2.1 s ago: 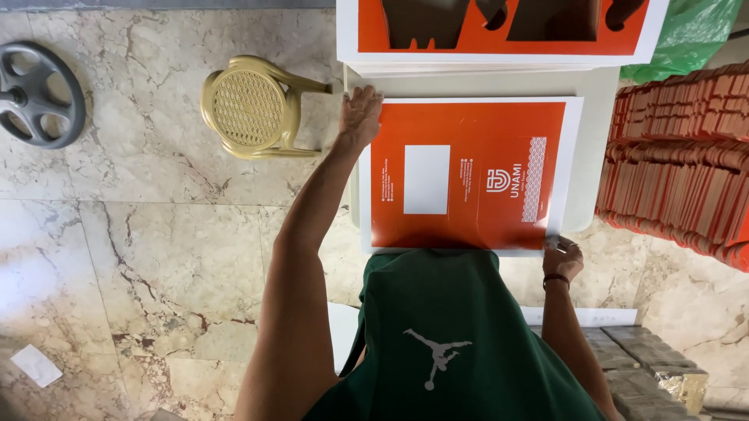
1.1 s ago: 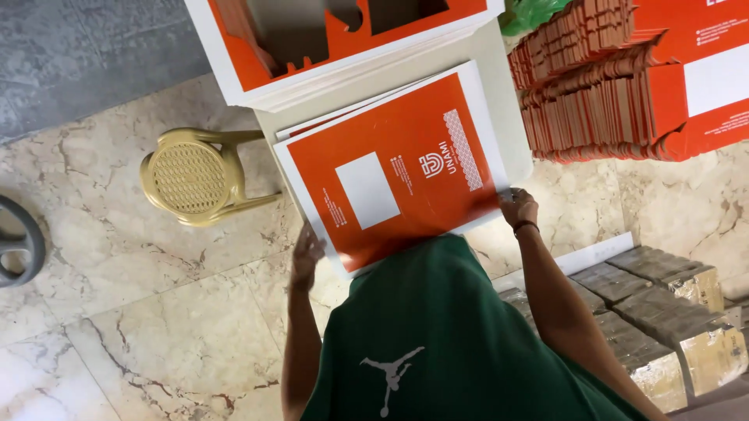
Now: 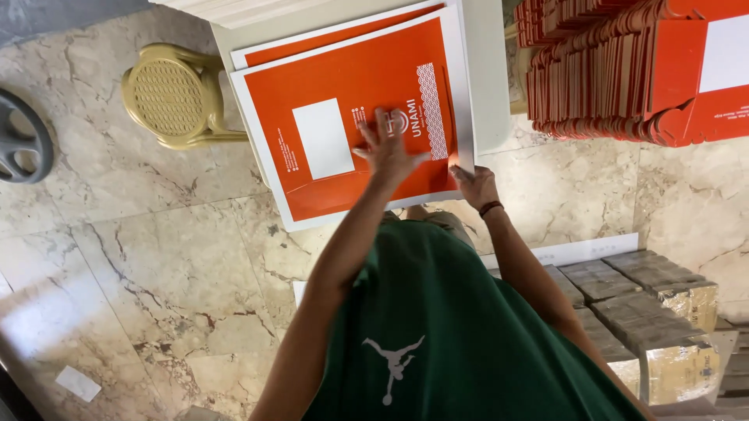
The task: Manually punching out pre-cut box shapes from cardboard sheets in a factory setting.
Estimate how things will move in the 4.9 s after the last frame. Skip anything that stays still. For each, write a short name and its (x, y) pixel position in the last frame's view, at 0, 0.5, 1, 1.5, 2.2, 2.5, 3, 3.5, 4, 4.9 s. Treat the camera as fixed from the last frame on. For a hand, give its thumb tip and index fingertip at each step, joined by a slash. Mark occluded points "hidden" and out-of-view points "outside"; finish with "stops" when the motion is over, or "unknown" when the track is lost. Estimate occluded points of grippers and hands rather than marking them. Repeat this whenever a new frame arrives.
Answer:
orange die-cut cardboard sheet with white border: (355, 120) (355, 127) (350, 118) (351, 130) (359, 118) (373, 127) (369, 130) (375, 130) stops
left hand: (427, 158)/(392, 109) (411, 150)/(413, 101) (395, 122)/(420, 85) (405, 146)/(415, 102) (370, 179)/(407, 140) (376, 161)/(414, 137) (323, 191)/(354, 151) (324, 204)/(353, 153) (320, 180)/(355, 149) (322, 103)/(305, 67)
right hand: (452, 171)/(459, 180) (454, 155)/(454, 158) (416, 45)/(437, 63) (404, 63)/(436, 81) (396, 190)/(392, 192) (392, 196)/(389, 201) (385, 196)/(380, 201) (351, 203)/(363, 198) (335, 209)/(339, 208) (342, 197)/(340, 217)

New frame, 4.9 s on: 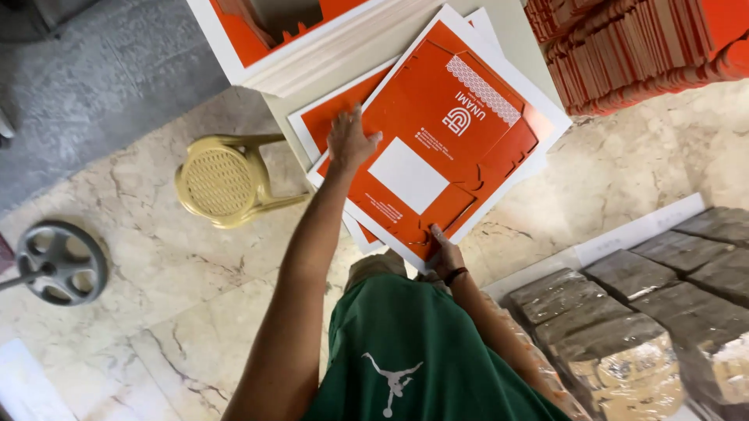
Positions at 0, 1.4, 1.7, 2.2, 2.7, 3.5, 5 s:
orange die-cut cardboard sheet with white border: (437, 143) (413, 163) (414, 158) (410, 158) (427, 158) (419, 151) (429, 153)
left hand: (382, 135)/(357, 108) (507, 188)/(496, 159) (498, 165)/(499, 120) (442, 197)/(448, 161) (442, 205)/(446, 152) (423, 185)/(421, 160) (362, 230)/(341, 231)
right hand: (421, 218)/(418, 242) (518, 176)/(519, 169) (510, 168)/(547, 172) (532, 175)/(521, 180) (463, 205)/(459, 204) (459, 201)/(456, 223) (510, 107)/(526, 83)

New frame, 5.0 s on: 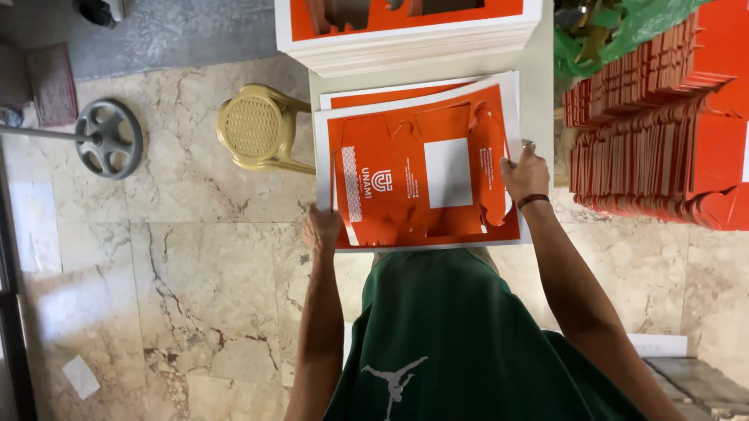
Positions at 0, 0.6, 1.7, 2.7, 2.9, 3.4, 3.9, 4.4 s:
orange die-cut cardboard sheet with white border: (419, 171) (390, 159) outside outside stops
orange UNAMI box blank: (419, 175) (419, 175) (419, 175) (411, 158) (412, 164) (463, 200) outside (685, 94)
left hand: (338, 212)/(321, 205) (296, 219)/(271, 213) (325, 56)/(325, 26) (354, 172)/(323, 158) (373, 178)/(340, 162) (389, 176)/(387, 153) unknown
right hand: (502, 162)/(526, 148) (505, 149)/(537, 127) (457, 22)/outside (484, 165)/(508, 145) (475, 168)/(501, 150) (523, 213)/(521, 216) outside (608, 212)/(594, 224)

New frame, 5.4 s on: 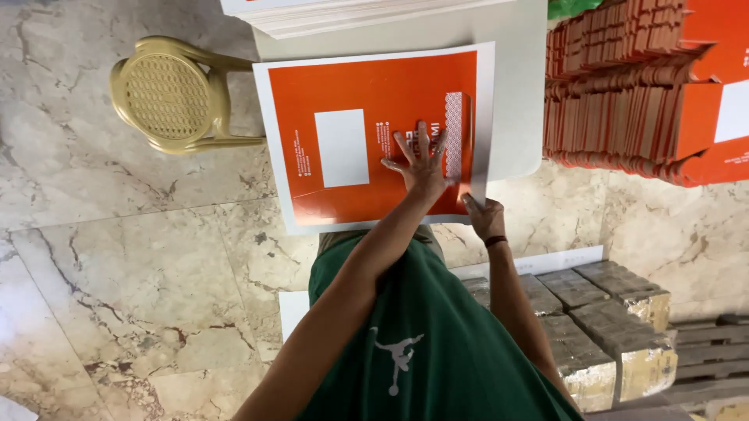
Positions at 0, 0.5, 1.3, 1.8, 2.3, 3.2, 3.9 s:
orange die-cut cardboard sheet with white border: (377, 140) (403, 153) (405, 140) (394, 149) (394, 150) (396, 154) (406, 137)
left hand: (454, 179)/(445, 132) (454, 142)/(436, 113) (449, 166)/(460, 103) (456, 136)/(462, 101) (441, 158)/(460, 107) (402, 189)/(441, 165) (354, 221)/(371, 169)
right hand: (461, 196)/(466, 208) (501, 193)/(491, 187) (464, 68)/(503, 90) (469, 41)/(465, 52) (482, 60)/(482, 64) (441, 222)/(428, 208) (369, 225)/(371, 219)

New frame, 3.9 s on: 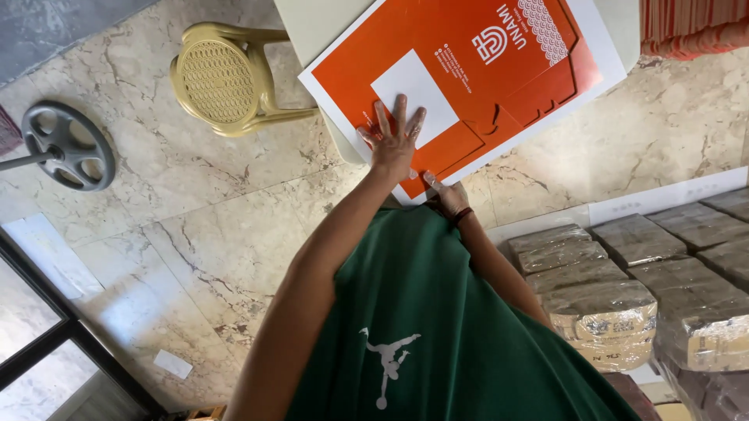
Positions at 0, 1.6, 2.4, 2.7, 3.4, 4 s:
orange die-cut cardboard sheet with white border: (459, 68) (455, 105) (425, 96) (416, 86) (457, 81) (460, 79)
left hand: (410, 171)/(420, 109) (383, 157)/(364, 138) (495, 212)/(501, 203) (493, 125)/(529, 71) (464, 147)/(466, 83) (458, 128)/(478, 64)
right hand: (428, 175)/(431, 169) (517, 163)/(526, 168) (525, 143)/(527, 152) (528, 126)/(535, 124) (622, 109)/(586, 124) (486, 134)/(479, 142)

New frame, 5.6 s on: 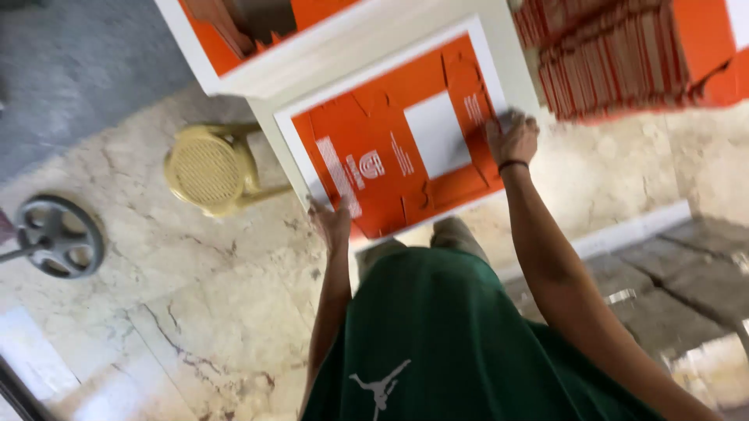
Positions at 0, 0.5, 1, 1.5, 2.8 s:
orange die-cut cardboard sheet with white border: (400, 136) (406, 146) (371, 71) outside (294, 1)
left hand: (349, 195)/(307, 193) (330, 196)/(299, 191) (272, 169)/(218, 169) outside (369, 180)/(324, 181)
right hand: (490, 121)/(518, 109) (498, 115)/(513, 98) (530, 39)/(560, 12) outside (539, 211)/(548, 215)

